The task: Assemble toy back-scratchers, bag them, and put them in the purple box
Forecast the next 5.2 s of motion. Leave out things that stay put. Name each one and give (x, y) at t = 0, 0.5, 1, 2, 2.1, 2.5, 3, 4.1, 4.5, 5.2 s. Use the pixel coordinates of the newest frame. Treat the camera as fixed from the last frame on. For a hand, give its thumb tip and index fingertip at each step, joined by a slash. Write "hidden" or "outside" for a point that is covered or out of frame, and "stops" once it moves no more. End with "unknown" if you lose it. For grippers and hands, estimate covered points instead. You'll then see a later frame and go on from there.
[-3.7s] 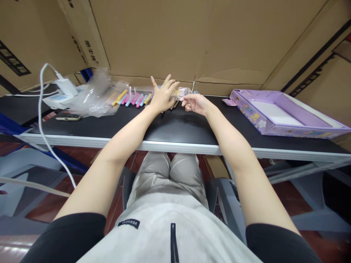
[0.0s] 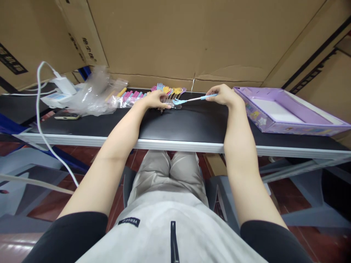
blue toy back-scratcher: hidden hidden (194, 101) (185, 99) (185, 99) (185, 97) (183, 98) (177, 100) (177, 98) (173, 98)
long clear plastic bag: (144, 102) (145, 104) (146, 104) (148, 104) (147, 104) (149, 99) (153, 100) (154, 98) stops
left hand: (170, 108)/(168, 101) (171, 108)/(168, 103) (170, 109)/(168, 103) (171, 107)/(173, 100) (171, 107)/(173, 99) (167, 106)/(164, 95) (168, 105)/(168, 98) (168, 104)/(171, 99) (160, 101)/(165, 93) (163, 101)/(165, 100)

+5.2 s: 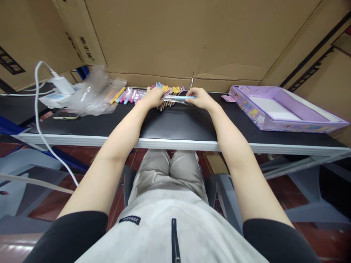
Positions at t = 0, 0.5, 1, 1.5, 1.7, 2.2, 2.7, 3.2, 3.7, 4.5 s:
blue toy back-scratcher: (172, 97) (172, 97) (167, 97) (164, 97) (164, 97) (167, 98) (174, 102) (182, 95) (190, 92) (192, 92)
long clear plastic bag: (155, 96) (156, 96) (157, 97) (158, 96) (159, 97) (164, 97) (172, 100) (182, 94) (192, 91) (194, 91)
left hand: (162, 100)/(164, 99) (160, 100)/(162, 99) (162, 99)/(166, 99) (164, 100)/(166, 101) (163, 99)/(166, 101) (166, 99)/(171, 100) (174, 102)/(180, 101) (169, 98)/(173, 80) (179, 100)/(179, 96) (174, 105)/(176, 94)
right hand: (183, 102)/(185, 99) (188, 102)/(191, 100) (184, 102)/(188, 100) (181, 106)/(188, 102) (182, 108)/(188, 104) (176, 103)/(190, 103) (170, 105)/(180, 107) (175, 97)/(180, 98) (178, 96)/(178, 96) (182, 94)/(181, 94)

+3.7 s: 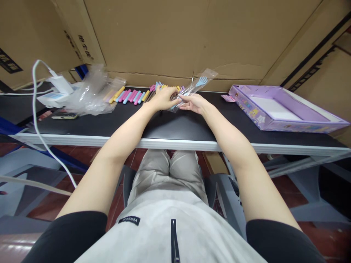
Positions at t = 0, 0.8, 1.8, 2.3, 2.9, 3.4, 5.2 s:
blue toy back-scratcher: (190, 91) (192, 92) (172, 98) (167, 97) (157, 98) (154, 99) (153, 101)
long clear plastic bag: (192, 91) (194, 90) (177, 97) (172, 96) (162, 96) (159, 97) (158, 99)
left hand: (178, 100)/(178, 96) (174, 105)/(176, 94) (161, 106)/(164, 97) (174, 103)/(179, 90) (162, 100)/(168, 92) (160, 102)/(167, 95) (157, 104)/(167, 97)
right hand: (177, 96)/(178, 96) (181, 94)/(180, 94) (190, 93)/(190, 90) (185, 92)/(184, 89) (194, 83)/(194, 86) (227, 100)/(227, 96) (223, 87)/(221, 86)

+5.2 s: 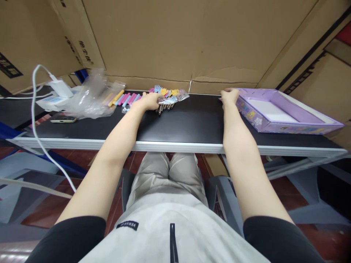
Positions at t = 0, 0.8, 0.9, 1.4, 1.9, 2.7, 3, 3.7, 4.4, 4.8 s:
small pink-purple label card: hidden (199, 87) (196, 85) (193, 90) (188, 95) (189, 94) (189, 93) (192, 89) (190, 93) (189, 96)
left hand: (156, 107)/(165, 100) (171, 108)/(176, 97) (175, 108)/(180, 98) (181, 109)/(182, 100) (180, 109)/(184, 104) (179, 107)/(185, 100) (180, 110)/(186, 97) (184, 109)/(188, 98) (184, 110)/(187, 99) (183, 110)/(185, 95)
right hand: (220, 90)/(219, 89) (200, 87)/(199, 85) (197, 86)/(197, 85) (193, 93)/(196, 92) (187, 97)/(189, 96) (189, 97)/(188, 95) (190, 96)/(189, 94) (191, 92)/(194, 93) (187, 96)/(191, 93) (189, 99)/(190, 94)

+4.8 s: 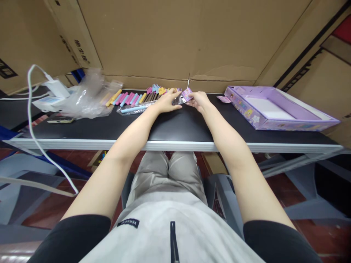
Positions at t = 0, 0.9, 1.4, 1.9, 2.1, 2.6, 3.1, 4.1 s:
small pink-purple label card: (186, 94) (185, 95) (184, 96) (182, 97) (181, 97) (180, 98) stops
right hand: (187, 97)/(188, 92) (184, 98)/(185, 93) (184, 99)/(185, 94) (182, 102)/(183, 98) (181, 101)/(183, 99) (183, 98)/(185, 97) (183, 99)/(185, 97) (182, 107)/(182, 95)

